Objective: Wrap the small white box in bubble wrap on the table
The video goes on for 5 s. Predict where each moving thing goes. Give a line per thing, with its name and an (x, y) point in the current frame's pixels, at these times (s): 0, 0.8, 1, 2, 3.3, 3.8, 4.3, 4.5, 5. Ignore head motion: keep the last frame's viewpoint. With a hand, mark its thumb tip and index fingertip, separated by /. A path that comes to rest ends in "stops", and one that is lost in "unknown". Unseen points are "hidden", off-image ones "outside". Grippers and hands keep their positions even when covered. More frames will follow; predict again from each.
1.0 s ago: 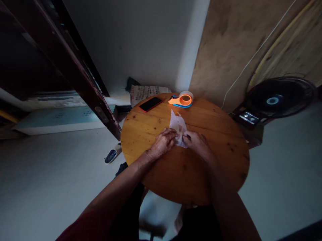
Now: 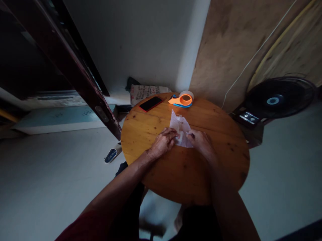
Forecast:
right hand: (189, 135)/(188, 136) (187, 136)/(186, 129) (188, 134)/(185, 128) (184, 134)/(181, 126) (182, 135)/(181, 127) (184, 136)/(180, 128) (185, 138)/(180, 129) (185, 140)/(179, 129) (182, 138)/(177, 131)

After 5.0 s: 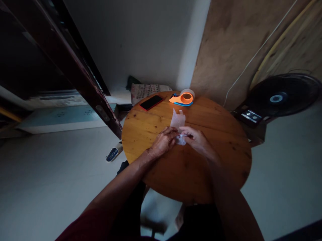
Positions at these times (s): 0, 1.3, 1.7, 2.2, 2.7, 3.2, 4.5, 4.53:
left hand: (173, 138)/(181, 135) (173, 140)/(182, 136) (174, 138)/(180, 132) (180, 138)/(179, 132) (177, 139)/(180, 136) stops
right hand: (183, 137)/(178, 129) (182, 135)/(182, 138) (182, 138)/(177, 136) (181, 138)/(175, 138) (191, 129)/(187, 127) (182, 129)/(179, 130) (181, 125)/(178, 126) (181, 125)/(178, 126)

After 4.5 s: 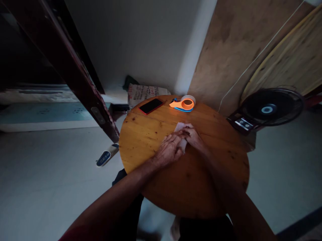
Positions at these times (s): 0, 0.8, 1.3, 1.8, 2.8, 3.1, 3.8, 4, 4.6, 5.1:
bubble wrap sheet around a small white box: (181, 136) (182, 134) (180, 132) (181, 137) (176, 145) stops
left hand: (180, 149)/(185, 137) (179, 150)/(186, 143) (180, 148)/(185, 142) (179, 147)/(182, 141) (175, 150)/(179, 141) (177, 150)/(178, 142) (180, 141)/(179, 141) (181, 145)/(182, 141) stops
right hand: (182, 131)/(178, 132) (182, 127)/(184, 128) (182, 124)/(184, 125) (185, 135)/(186, 137) (181, 151)/(179, 151) (181, 150)/(178, 151) (180, 152)/(178, 144) (181, 148)/(178, 143) (181, 145)/(176, 140) (181, 141)/(177, 145)

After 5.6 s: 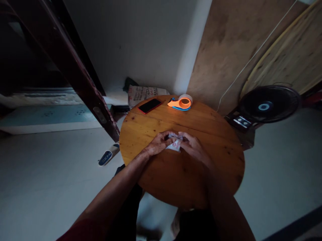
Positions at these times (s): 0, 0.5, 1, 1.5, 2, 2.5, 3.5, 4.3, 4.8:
left hand: (177, 140)/(178, 137) (178, 141)/(178, 137) (177, 138)/(176, 138) (174, 137)/(174, 140) stops
right hand: (179, 142)/(177, 134) (180, 136)/(176, 139) (177, 139)/(173, 141) (177, 139)/(172, 139) (175, 140)/(171, 137) (175, 143)/(169, 141) (176, 146)/(169, 143) stops

